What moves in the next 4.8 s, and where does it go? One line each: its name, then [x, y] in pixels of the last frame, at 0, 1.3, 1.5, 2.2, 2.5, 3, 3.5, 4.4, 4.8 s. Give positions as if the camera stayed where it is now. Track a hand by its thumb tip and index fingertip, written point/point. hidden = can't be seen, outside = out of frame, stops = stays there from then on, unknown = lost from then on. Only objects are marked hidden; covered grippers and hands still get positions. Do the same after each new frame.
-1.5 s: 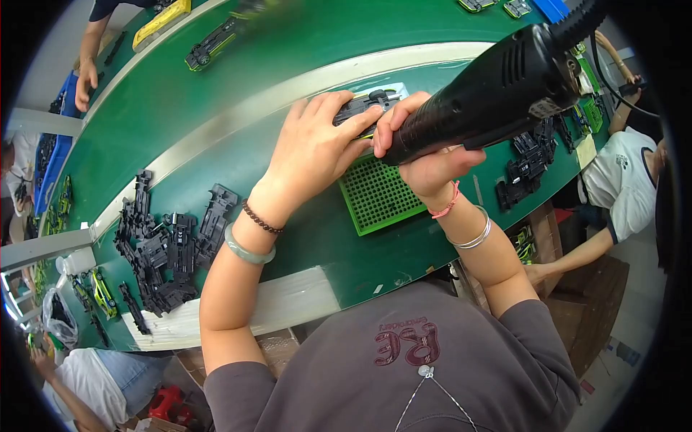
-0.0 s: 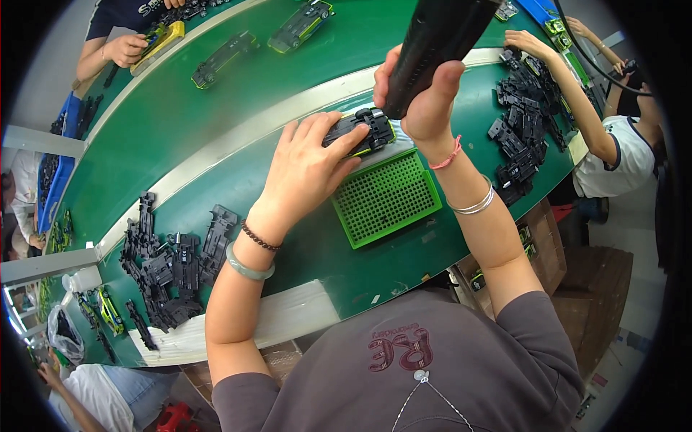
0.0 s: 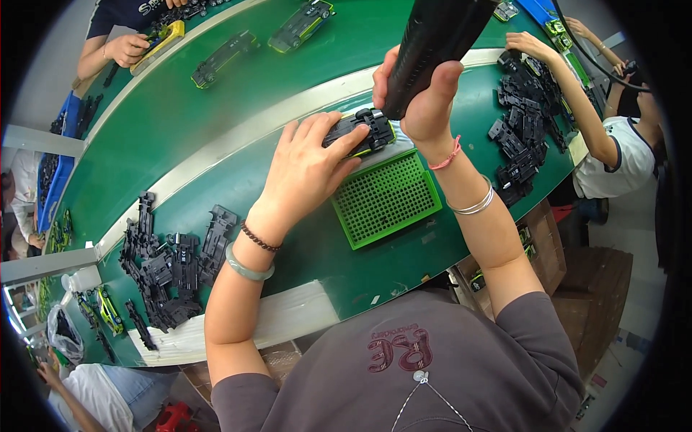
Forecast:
black electric screwdriver: [435, 43] [461, 108] [463, 111] [478, 73] [354, 42] [278, 68] [526, 59] [511, 125] [516, 126]
lime green and black toy car: [355, 134] [348, 131] [349, 131] [334, 142] [325, 148] [337, 142] [331, 129] [244, 85] [244, 83]
left hand: [353, 158]/[363, 127] [354, 157]/[365, 129] [354, 157]/[365, 128] [305, 176]/[290, 127] [308, 175]/[301, 135] [304, 182]/[287, 147] [304, 159]/[291, 113] [234, 72]/[226, 63] [225, 99]/[236, 78]
right hand: [457, 59]/[385, 76] [481, 176]/[383, 138] [475, 181]/[379, 141] [533, 171]/[372, 96] [400, 123]/[288, 99] [294, 102]/[268, 128] [566, 146]/[405, 64] [526, 165]/[465, 129] [522, 166]/[465, 126]

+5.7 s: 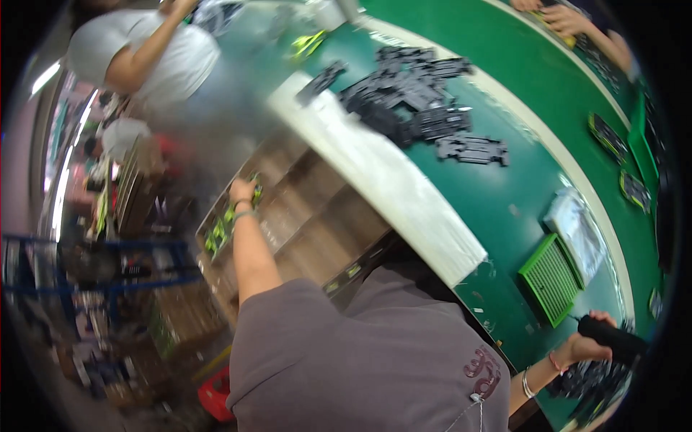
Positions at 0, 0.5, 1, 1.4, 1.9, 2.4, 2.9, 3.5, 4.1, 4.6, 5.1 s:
black electric screwdriver: [613, 339] [609, 332] [606, 331] [615, 324] [618, 358] [619, 300] [618, 283] hidden [648, 266] [646, 257] [618, 305]
lime green and black toy car: [608, 137] [608, 137] [604, 140] [596, 223] [583, 233] [580, 231] stops
left hand: [255, 183]/[245, 185] [295, 34]/[290, 26] [592, 143]/[602, 130] [571, 220]/[593, 211] [562, 236]/[583, 228] stops
right hand: [605, 361]/[605, 313] [595, 346]/[595, 306] [594, 351]/[591, 306] [601, 343]/[595, 302] [585, 397]/[611, 305] [601, 332]/[589, 256] [605, 312]/[582, 250] [628, 359]/[641, 266] [641, 292]/[624, 238] [642, 288]/[622, 238] [600, 338]/[588, 262]

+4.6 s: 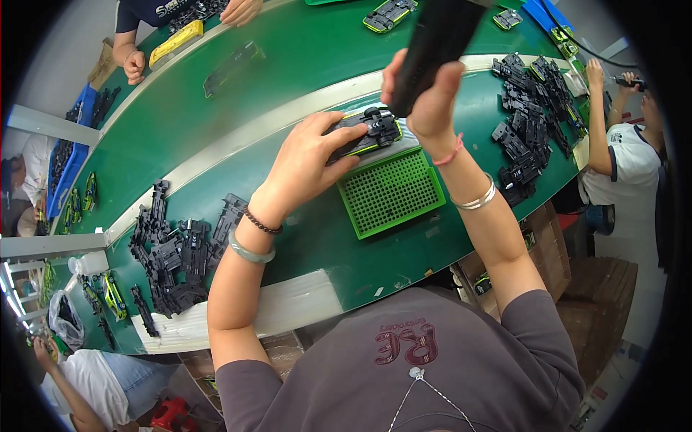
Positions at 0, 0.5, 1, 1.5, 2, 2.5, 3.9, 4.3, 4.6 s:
black electric screwdriver: [435, 43] [470, 121] [450, 115] [462, 55] [340, 44] [301, 59] [517, 144] [515, 146] [523, 147]
lime green and black toy car: [360, 133] [360, 131] [359, 133] [346, 138] [347, 142] [350, 135] [205, 114] [245, 92] [196, 120]
left hand: [352, 160]/[364, 127] [354, 158]/[365, 127] [355, 159]/[364, 128] [314, 172]/[305, 129] [318, 169]/[308, 135] [317, 174]/[305, 138] [213, 101]/[204, 85] [276, 59]/[261, 55] [189, 135]/[185, 116]
right hand: [471, 72]/[394, 74] [494, 176]/[394, 145] [451, 166]/[381, 147] [520, 136]/[350, 87] [373, 97]/[297, 100] [319, 83]/[284, 116] [462, 146]/[470, 137] [463, 146]/[470, 138] [472, 149]/[472, 142]

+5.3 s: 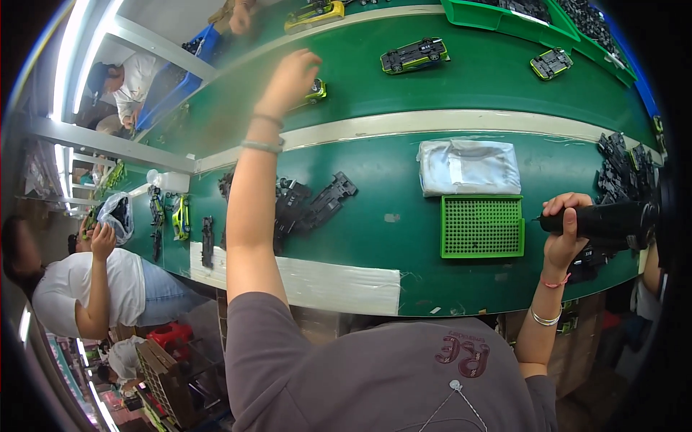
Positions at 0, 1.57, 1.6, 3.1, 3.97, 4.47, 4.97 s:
black electric screwdriver: [601, 222] [601, 215] [599, 217] [598, 211] [621, 235] [584, 213] [577, 208]
lime green and black toy car: [306, 93] [315, 68] [304, 69] [201, 212] stops
lime green and black toy car: [414, 56] [414, 56] [414, 56] [468, 72] [481, 164] stops
left hand: [314, 69]/[315, 58] [324, 77]/[313, 60] [314, 78]/[302, 62] [445, 92]/[452, 68] [453, 183]/[471, 161] [454, 182]/[476, 163] [455, 182]/[477, 163]
right hand: [568, 208]/[567, 204] [574, 204]/[570, 202] [574, 204]/[570, 202] [589, 253]/[557, 198] [610, 292]/[565, 202] [582, 273]/[522, 202] [568, 259]/[504, 200]

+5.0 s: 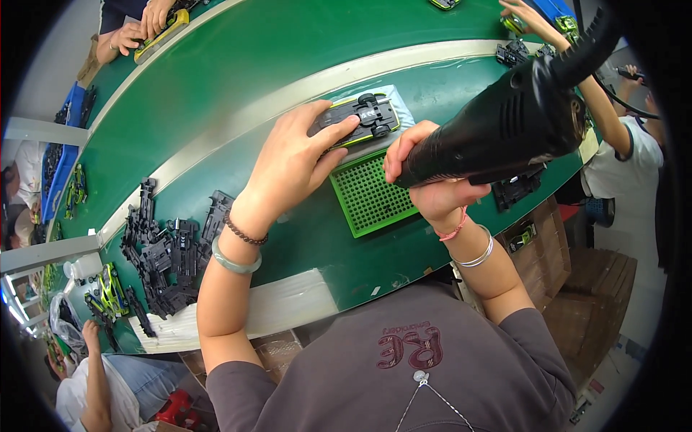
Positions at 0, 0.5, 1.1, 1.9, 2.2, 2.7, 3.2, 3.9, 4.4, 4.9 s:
black electric screwdriver: [497, 127] [534, 59] [478, 30] [432, 23] [430, 27] [512, 133] [499, 130] [506, 62] [334, 21] [292, 33]
lime green and black toy car: [355, 120] [356, 121] [353, 120] [355, 119] [356, 121] [354, 122] [352, 123] [320, 134] [312, 142] [320, 132]
right hand: [507, 191]/[402, 149] [572, 129]/[443, 62] [514, 82]/[406, 54] [464, 46]/[382, 68] [457, 43]/[381, 67] [533, 196]/[423, 146] [519, 195]/[417, 142] [561, 163]/[376, 71] [380, 87]/[282, 87] [310, 76]/[274, 96]

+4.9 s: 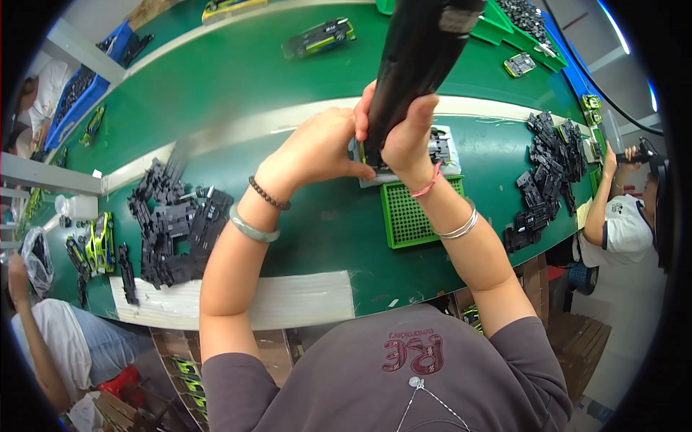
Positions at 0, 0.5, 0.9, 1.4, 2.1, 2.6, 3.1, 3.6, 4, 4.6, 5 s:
black electric screwdriver: [413, 65] [568, 141] [540, 184] [538, 182] [539, 181] [538, 182] [533, 162] [530, 161] [546, 170] [536, 182] [532, 180]
lime green and black toy car: [402, 150] [431, 150] [242, 78] [443, 75] [443, 75] [171, 129] [88, 317] [173, 356] [162, 335] [175, 342] hidden
left hand: [366, 174]/[361, 138] [358, 158]/[360, 117] [230, 85]/[228, 61] [393, 55]/[388, 39] [335, 68]/[344, 43] [163, 142]/[163, 115] [101, 288]/[77, 283] [162, 344]/[173, 347] [160, 329]/[170, 341] [177, 333]/[176, 343] [115, 308]/[110, 310]
right hand: [432, 107]/[366, 107] [570, 195]/[496, 127] [545, 220]/[504, 175] [545, 214]/[497, 178] [540, 214]/[500, 174] [545, 212]/[508, 173] [556, 190]/[508, 152] [550, 187]/[506, 155] [550, 196]/[511, 159] [540, 209]/[506, 173] [538, 209]/[499, 174]

